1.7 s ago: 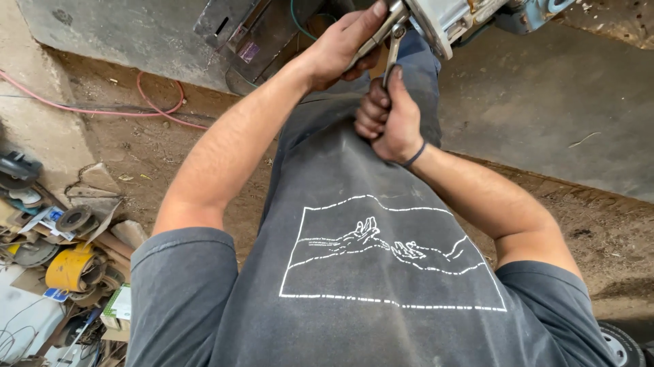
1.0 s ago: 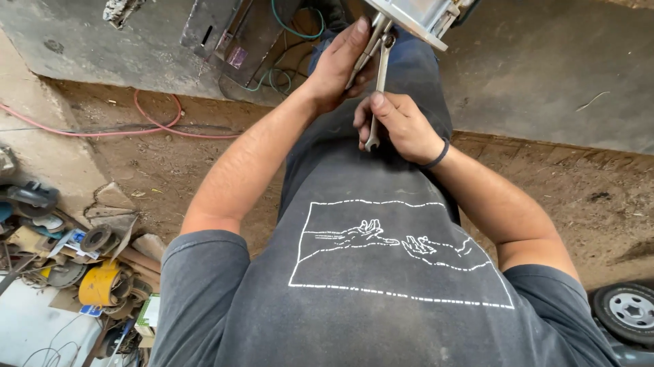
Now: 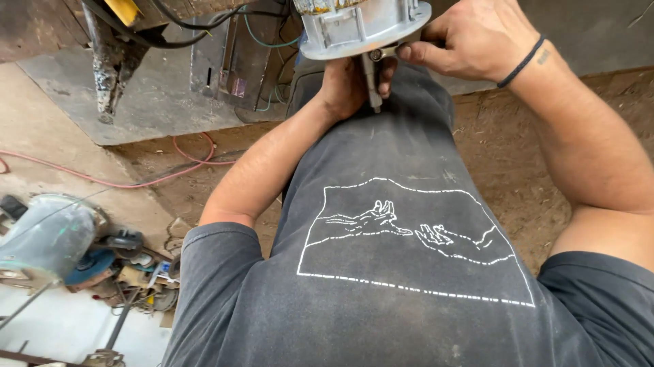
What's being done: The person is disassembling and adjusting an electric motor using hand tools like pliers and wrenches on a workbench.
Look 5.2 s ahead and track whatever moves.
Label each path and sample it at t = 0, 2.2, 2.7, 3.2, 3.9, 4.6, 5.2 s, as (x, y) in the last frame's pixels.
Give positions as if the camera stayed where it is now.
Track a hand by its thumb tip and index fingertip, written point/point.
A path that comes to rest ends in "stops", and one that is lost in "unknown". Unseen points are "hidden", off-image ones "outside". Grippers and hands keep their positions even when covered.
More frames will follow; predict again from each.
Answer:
grey finned electric motor: (362, 18) (392, 67) (393, 68) (387, 50) outside outside outside
silver combination wrench: (411, 49) hidden hidden (426, 26) (431, 3) (426, 24) (440, 12)
left hand: (357, 43)/(391, 55) (378, 41)/(409, 49) (378, 41)/(411, 48) (379, 35)/(407, 40) (380, 20)/(401, 3) (386, 41)/(386, 17) (393, 41)/(392, 21)

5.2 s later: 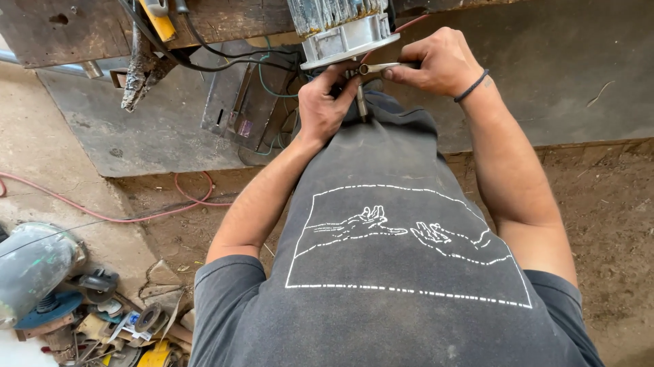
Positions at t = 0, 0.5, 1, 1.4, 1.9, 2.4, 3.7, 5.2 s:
grey finned electric motor: (341, 20) (346, 36) (343, 36) (336, 42) (344, 56) (342, 57) (345, 58) (337, 1)
silver combination wrench: (394, 66) (389, 61) (381, 70) (370, 79) (361, 103) (384, 93) (359, 101) outside
left hand: (356, 80)/(355, 66) (356, 80)/(352, 71) (342, 77)/(338, 67) (328, 68)/(356, 78) (338, 75)/(362, 71) (341, 75)/(359, 86) (337, 76)/(354, 89) (292, 59)/(307, 87)
right hand: (387, 71)/(420, 70) (379, 70)/(399, 60) (374, 71)/(412, 72) (365, 72)/(399, 92) (374, 102)/(370, 132) (384, 94)/(398, 116) (372, 103)/(368, 131) outside

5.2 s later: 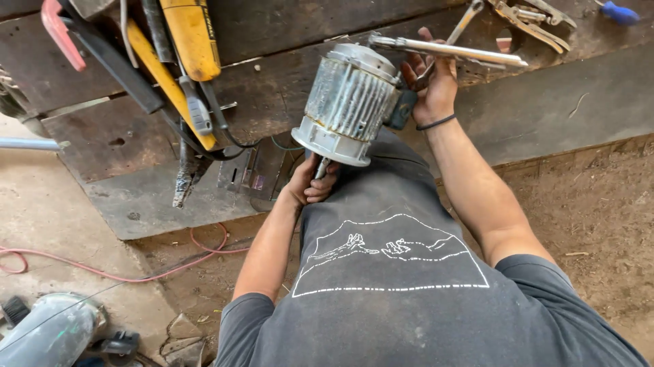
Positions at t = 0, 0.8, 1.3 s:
grey finned electric motor: (347, 104) (325, 88) (370, 79)
silver combination wrench: (450, 41) outside outside
long-handled metal pliers: (446, 50) outside outside
left hand: (316, 151)/(329, 171) (300, 134)/(311, 144) (375, 132)/(395, 142)
right hand: (443, 48)/(438, 48) outside/(332, 3) outside/(408, 1)

